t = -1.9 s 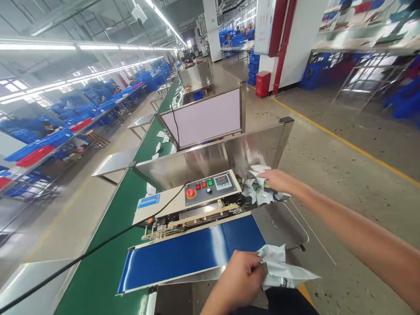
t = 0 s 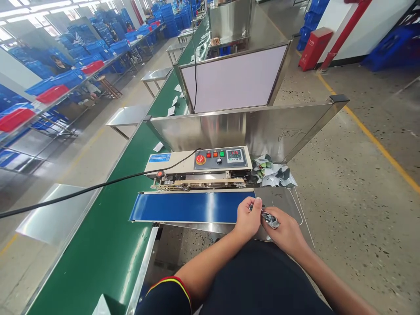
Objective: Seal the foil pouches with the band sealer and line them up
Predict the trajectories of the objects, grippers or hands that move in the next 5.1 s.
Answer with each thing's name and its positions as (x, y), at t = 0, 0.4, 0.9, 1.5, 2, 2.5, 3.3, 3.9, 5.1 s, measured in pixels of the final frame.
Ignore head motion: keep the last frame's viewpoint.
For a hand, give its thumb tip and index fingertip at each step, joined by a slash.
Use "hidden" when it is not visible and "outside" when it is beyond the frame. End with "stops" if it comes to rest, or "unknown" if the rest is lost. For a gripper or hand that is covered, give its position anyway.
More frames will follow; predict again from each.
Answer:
white foil pouch: (268, 218) (264, 204) (254, 195) (217, 196) (217, 196) (217, 196) (217, 196) (217, 196) hidden
white foil pouch: hidden (281, 214) (275, 201) (264, 203) (264, 199) (247, 195) (159, 198) stops
white foil pouch: hidden (286, 229) (282, 212) (271, 219) (284, 212) (276, 208) (266, 203) (240, 196) (119, 214)
left hand: (259, 196)/(259, 208) (258, 203)/(261, 208) (245, 195)/(243, 206) (260, 210)/(256, 200) (255, 191)/(258, 206) (238, 186)/(239, 199) (258, 193)/(258, 200) (229, 187)/(232, 192) outside
right hand: (262, 216)/(259, 215) (270, 205)/(276, 215) (264, 193)/(270, 196) (257, 196)/(257, 198) (271, 199)/(276, 206) unknown

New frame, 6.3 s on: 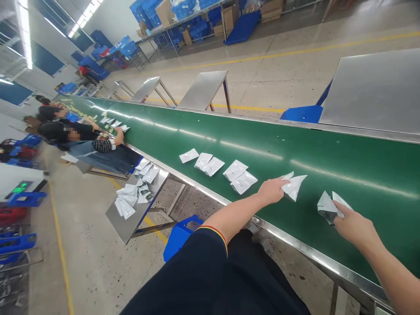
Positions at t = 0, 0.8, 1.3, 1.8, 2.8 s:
white foil pouch: (294, 186) (156, 227) (115, 219) (115, 216) hidden
bunch of white foil pouches: (331, 207) (181, 203) (124, 193) (116, 189) hidden
left hand: (279, 189)/(291, 182) (156, 236)/(162, 223) (127, 223)/(123, 220) (141, 211)/(137, 207) (239, 180)/(244, 170)
right hand: (332, 214)/(331, 202) (186, 200)/(186, 199) (130, 192)/(126, 193) (134, 198)/(133, 196) (266, 204)/(262, 187)

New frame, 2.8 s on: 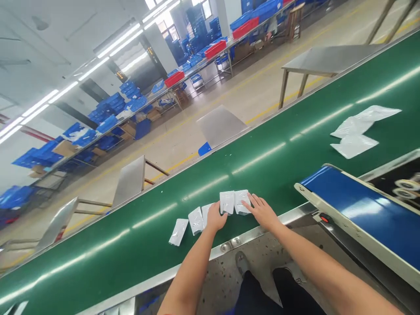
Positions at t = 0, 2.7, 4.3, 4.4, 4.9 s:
white foil pouch: (227, 202) outside hidden hidden hidden
left hand: (224, 212)/(221, 201) outside unknown

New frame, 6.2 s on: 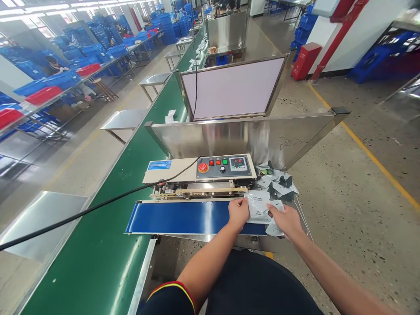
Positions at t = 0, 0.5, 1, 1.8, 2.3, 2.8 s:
white foil pouch: (259, 207) (242, 206) (134, 203) stops
white foil pouch: (275, 221) (261, 219) (251, 211) (260, 207) (227, 206) (195, 207)
left hand: (248, 197)/(247, 209) (235, 196)/(238, 207) (249, 214)/(252, 217) (252, 196)/(251, 204) (217, 204)/(216, 203) (260, 203)/(259, 195)
right hand: (268, 204)/(269, 212) (254, 203)/(256, 209) (262, 204)/(252, 200) (268, 204)/(267, 207) (270, 193)/(269, 194) unknown

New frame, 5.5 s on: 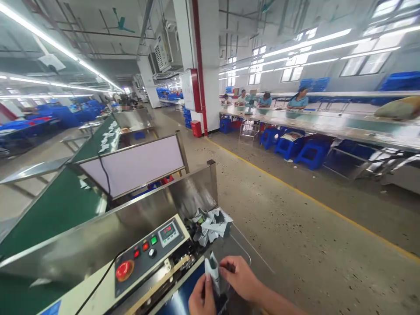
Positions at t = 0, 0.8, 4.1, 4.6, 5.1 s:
white foil pouch: (212, 273) (195, 286) hidden hidden hidden
white foil pouch: hidden hidden (217, 263) (208, 269) (188, 294)
left hand: (212, 274)/(214, 276) (183, 285)/(185, 289) unknown
right hand: (218, 267)/(220, 274) (206, 259)/(211, 266) (224, 253)/(224, 261) (213, 251)/(217, 256) (206, 244)/(207, 244)

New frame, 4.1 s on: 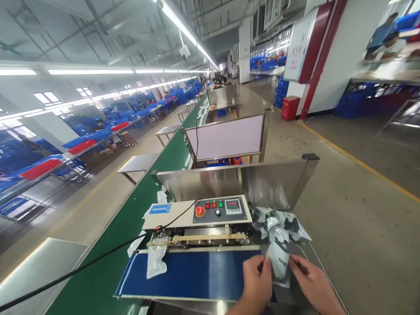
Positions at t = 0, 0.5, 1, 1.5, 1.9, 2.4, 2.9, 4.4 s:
white foil pouch: (278, 261) (264, 256) (238, 258) (203, 256) (203, 256) (203, 256) (203, 256) hidden
white foil pouch: hidden hidden hidden (272, 224) (277, 253) (271, 260) (238, 260) (151, 252)
white foil pouch: hidden hidden hidden hidden hidden hidden (272, 220) (271, 262)
right hand: (289, 259)/(285, 264) (272, 246)/(275, 252) (265, 234)/(265, 233) (283, 223)/(285, 227) (294, 252)/(288, 256) (280, 250)/(283, 256) (265, 222)/(265, 221) (282, 254)/(284, 265)

